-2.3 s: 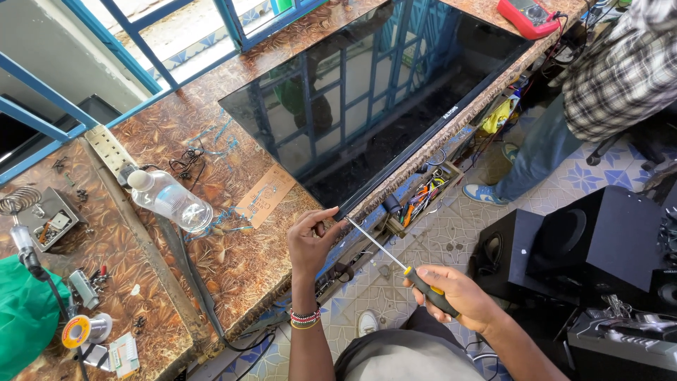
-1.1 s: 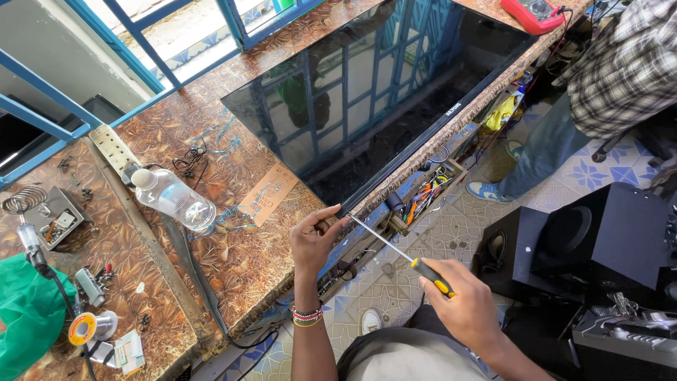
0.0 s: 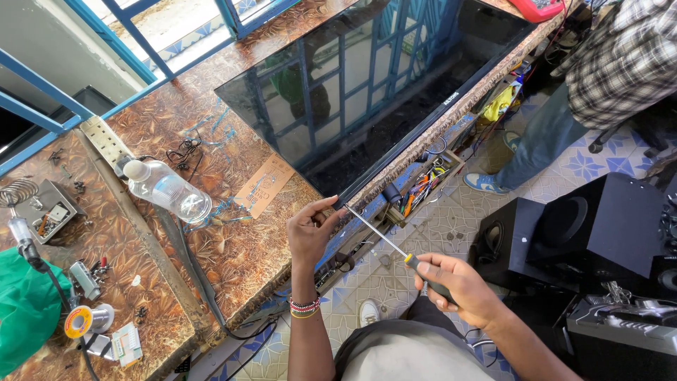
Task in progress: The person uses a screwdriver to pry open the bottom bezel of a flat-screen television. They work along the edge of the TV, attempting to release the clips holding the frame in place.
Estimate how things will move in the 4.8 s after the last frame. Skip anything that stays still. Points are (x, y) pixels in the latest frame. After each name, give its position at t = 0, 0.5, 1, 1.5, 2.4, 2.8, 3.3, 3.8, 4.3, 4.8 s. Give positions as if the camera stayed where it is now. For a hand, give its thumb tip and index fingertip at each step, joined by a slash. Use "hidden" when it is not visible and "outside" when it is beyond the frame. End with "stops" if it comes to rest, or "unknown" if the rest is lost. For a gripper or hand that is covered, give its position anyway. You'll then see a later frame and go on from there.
right hand: (420, 266)/(412, 267) (420, 268)/(410, 267) (420, 271)/(417, 252) (420, 269)/(414, 260) (418, 273)/(419, 253) (419, 268)/(419, 249) (422, 269)/(426, 249) (428, 270)/(424, 257) (429, 267)/(416, 267) (423, 271)/(414, 266)

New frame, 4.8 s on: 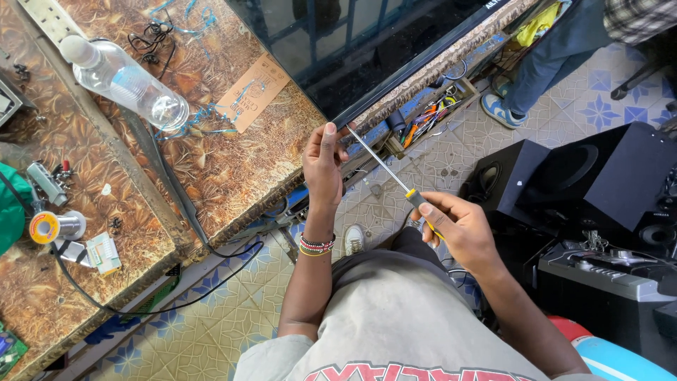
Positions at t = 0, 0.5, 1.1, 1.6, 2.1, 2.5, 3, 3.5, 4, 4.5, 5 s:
yellow and gray screwdriver: (410, 194) (429, 204) (430, 223) (434, 224) (421, 221) (423, 220) (458, 217) (513, 185) (523, 168) (528, 161) (528, 164)
left hand: (329, 127)/(340, 123) (342, 174)/(345, 144) (348, 166)/(354, 151) (352, 166)/(358, 153) (342, 160)/(360, 151) (343, 161)/(362, 152) (396, 146)/(409, 138) (454, 109)/(463, 105) (475, 87)/(485, 84) (478, 83)/(486, 80) (484, 87)/(488, 85)
right hand: (424, 205)/(415, 198) (446, 218)/(435, 208) (444, 238)/(437, 224) (448, 238)/(441, 226) (431, 235)/(427, 222) (434, 230)/(432, 211) (482, 234)/(477, 217) (538, 209)/(532, 201) (543, 183)/(531, 177) (539, 182)/(536, 170) (548, 180)/(531, 173)

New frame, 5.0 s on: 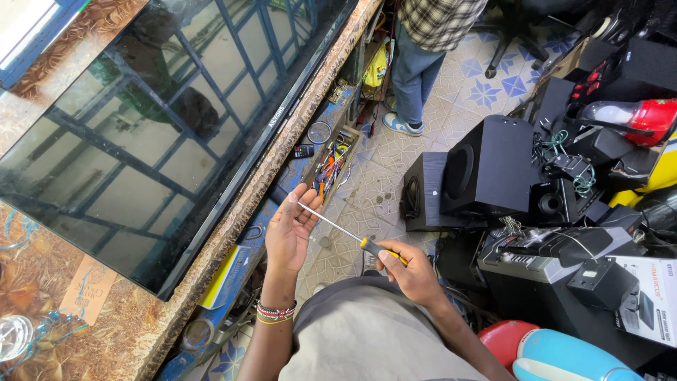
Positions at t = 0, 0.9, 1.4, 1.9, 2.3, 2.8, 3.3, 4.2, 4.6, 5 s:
yellow and gray screwdriver: (364, 242) (362, 237) (363, 239) (361, 223) (350, 216) (332, 205) (326, 203) (325, 204) (325, 207) (319, 210)
left hand: (292, 197)/(302, 186) (287, 201)/(298, 189) (292, 203)/(305, 188) (244, 192)/(269, 182) (239, 177)/(247, 166) (241, 169)/(240, 164) (239, 168)/(239, 162) (251, 180)/(265, 170) (298, 199)/(306, 186) (298, 194)/(299, 199)
right hand: (383, 253)/(373, 247) (377, 247)/(373, 233) (380, 249)/(374, 238) (376, 232)/(371, 225) (366, 225)/(360, 216) (348, 212)/(343, 204) (341, 211)/(337, 202) (336, 215)/(335, 215) (338, 201)/(328, 219) (345, 234)/(344, 209)

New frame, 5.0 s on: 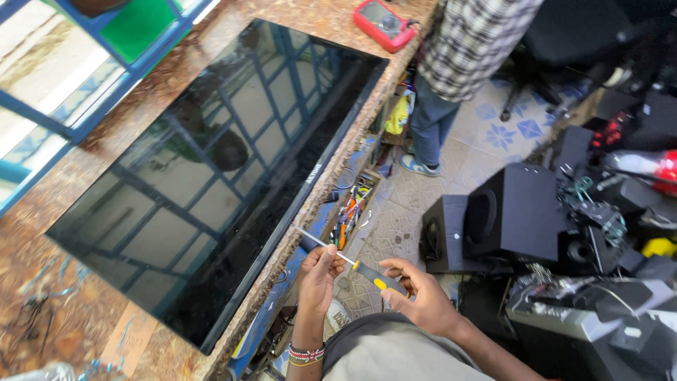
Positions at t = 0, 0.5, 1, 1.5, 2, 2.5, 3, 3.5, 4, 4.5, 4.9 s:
yellow and gray screwdriver: (355, 266) (358, 264) (355, 264) (354, 265) (357, 259) (359, 257) (359, 257) (381, 261) (386, 260) (386, 286) (379, 286)
left hand: (334, 248)/(335, 253) (330, 252)/(341, 242) (330, 248)/(334, 250) (297, 251)/(302, 234) (279, 234)/(288, 221) (284, 236)/(291, 223) (306, 272)/(301, 236) (303, 262)/(306, 239) (318, 258)/(324, 241) (299, 254)/(311, 242) (296, 253)/(310, 239)
right hand: (384, 292)/(380, 265) (402, 270)/(374, 290) (386, 297)/(389, 275) (383, 290)/(382, 279) (381, 284)/(382, 270) (387, 273)/(381, 272) (386, 275)/(380, 270) (410, 276)/(400, 271) (415, 276)/(405, 271) (412, 297)/(408, 295) (403, 297)/(403, 293)

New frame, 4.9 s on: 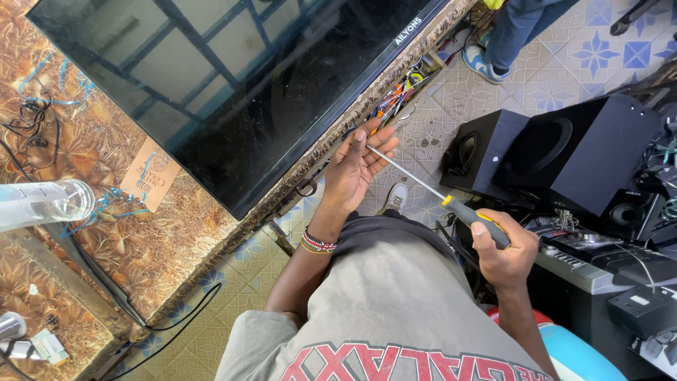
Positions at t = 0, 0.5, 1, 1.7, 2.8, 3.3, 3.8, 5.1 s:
yellow and gray screwdriver: (446, 200) (464, 195) (538, 128) (544, 106) (555, 70) (554, 55) (559, 49) (534, 60)
left hand: (359, 134)/(378, 120) (396, 115)/(412, 109) (477, 46)/(489, 44) (459, 53)/(470, 44) unknown
right hand: (475, 221)/(472, 216) (488, 219)/(482, 217) (565, 153)/(561, 147) (561, 129)/(572, 109) (579, 97)/(565, 86) (582, 80)/(565, 70) (588, 74)/(570, 64) (587, 92)/(548, 118)

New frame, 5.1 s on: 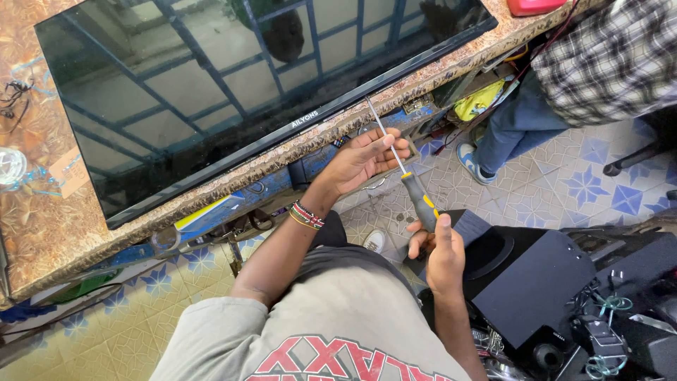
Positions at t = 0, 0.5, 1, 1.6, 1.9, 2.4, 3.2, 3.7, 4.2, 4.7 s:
yellow and gray screwdriver: (406, 176) (405, 176) (404, 177) (403, 177) (403, 176) (406, 176) (410, 171) (397, 233) hidden hidden
left hand: (392, 140)/(400, 135) (393, 147)/(396, 144) (394, 151)/(405, 143) (392, 150)/(403, 142) (392, 148)/(399, 144) (395, 145)/(397, 143) (398, 141)/(397, 138) (406, 244)/(402, 228) (351, 333)/(398, 340) (367, 328)/(399, 340)
right hand: (445, 218)/(413, 231) (410, 227)/(436, 204) (455, 219)/(404, 221) (440, 214)/(402, 222) (410, 222)/(428, 201) (443, 213)/(414, 206) (434, 206)/(426, 202) (397, 250)/(394, 243) (392, 262)/(389, 263) (368, 199)/(371, 190)

